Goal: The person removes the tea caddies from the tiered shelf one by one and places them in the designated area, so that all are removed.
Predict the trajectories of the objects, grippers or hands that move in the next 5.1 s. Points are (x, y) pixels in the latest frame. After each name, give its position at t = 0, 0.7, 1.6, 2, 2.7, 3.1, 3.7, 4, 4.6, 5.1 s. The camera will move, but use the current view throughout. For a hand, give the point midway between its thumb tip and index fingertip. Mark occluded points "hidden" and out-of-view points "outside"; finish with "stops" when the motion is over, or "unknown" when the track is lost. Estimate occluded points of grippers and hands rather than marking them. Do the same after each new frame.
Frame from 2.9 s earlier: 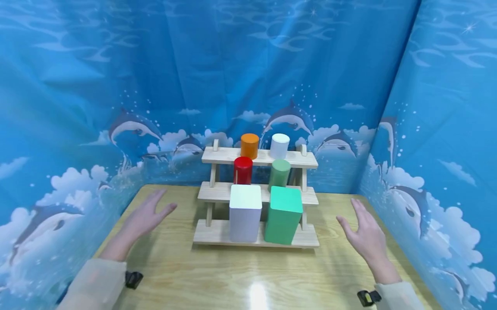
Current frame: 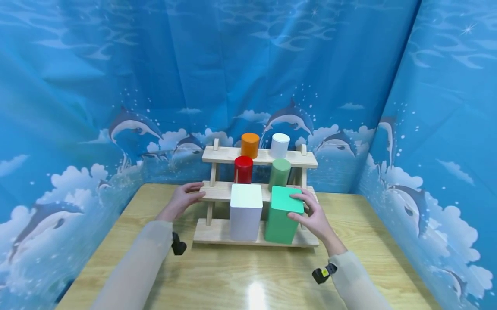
green square tea caddy: (284, 214) (291, 226) (288, 240) (275, 248) (245, 251) (229, 252) (212, 253) stops
right hand: (290, 205) (300, 217) (297, 235) (282, 243) (250, 249) (232, 250) (215, 251) (213, 249) (212, 248) (214, 251)

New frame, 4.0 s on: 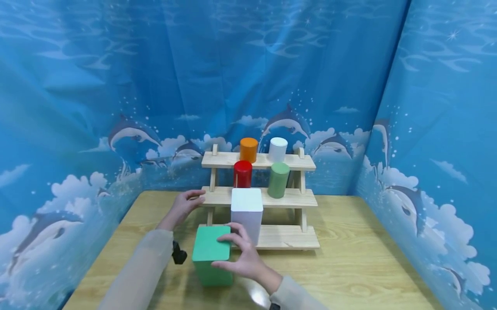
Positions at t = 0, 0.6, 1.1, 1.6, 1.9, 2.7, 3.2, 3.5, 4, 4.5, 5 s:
right hand: (215, 253) (213, 252) (216, 255) (217, 254) (224, 252) (250, 239) (264, 225) (266, 216) (259, 207) (251, 203) (249, 205)

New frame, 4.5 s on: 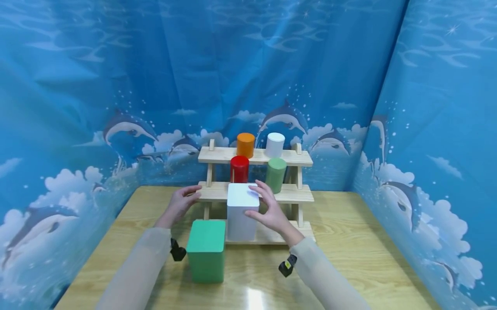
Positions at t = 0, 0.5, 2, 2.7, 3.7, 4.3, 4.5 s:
white square tea caddy: (242, 212) (243, 212) (250, 221) (255, 233) (248, 251) stops
right hand: (247, 199) (245, 200) (253, 213) (262, 227) (253, 244) stops

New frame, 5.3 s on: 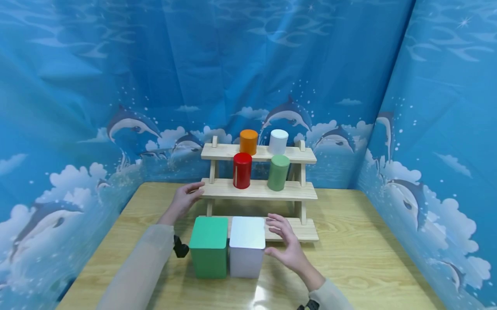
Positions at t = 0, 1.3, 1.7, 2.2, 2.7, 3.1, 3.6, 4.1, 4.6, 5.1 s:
pale green cylindrical tea caddy: (278, 172) (278, 172) (278, 172) (278, 172) (278, 172) (278, 172) (278, 172) (278, 173) (278, 177) (280, 186)
right hand: (265, 237) (287, 200) (287, 190) (287, 180) (286, 171) (281, 167) (280, 166) (283, 167) (284, 173) (287, 183)

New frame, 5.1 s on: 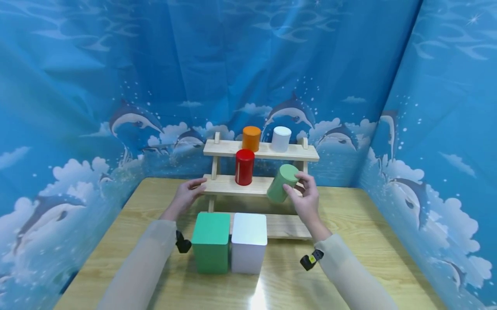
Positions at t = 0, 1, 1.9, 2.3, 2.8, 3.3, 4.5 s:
pale green cylindrical tea caddy: (283, 183) (290, 214) (282, 238) (278, 247) (276, 250) stops
right hand: (290, 181) (298, 216) (289, 240) (284, 246) (282, 252) (283, 250) (289, 206)

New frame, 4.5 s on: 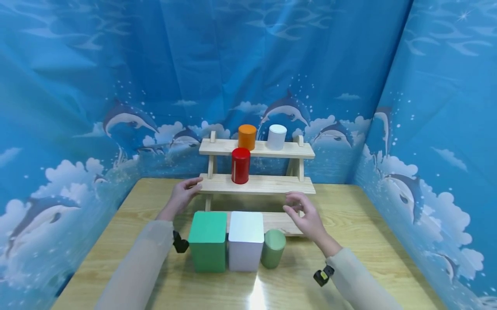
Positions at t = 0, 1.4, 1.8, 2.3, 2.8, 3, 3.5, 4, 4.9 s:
red cylindrical tea caddy: (241, 165) (241, 165) (241, 165) (241, 165) (240, 166) (241, 166) (242, 167) (246, 171) (256, 176)
right hand: (285, 204) (262, 165) (256, 158) (245, 158) (243, 159) (243, 159) (243, 159) (248, 162) (262, 169)

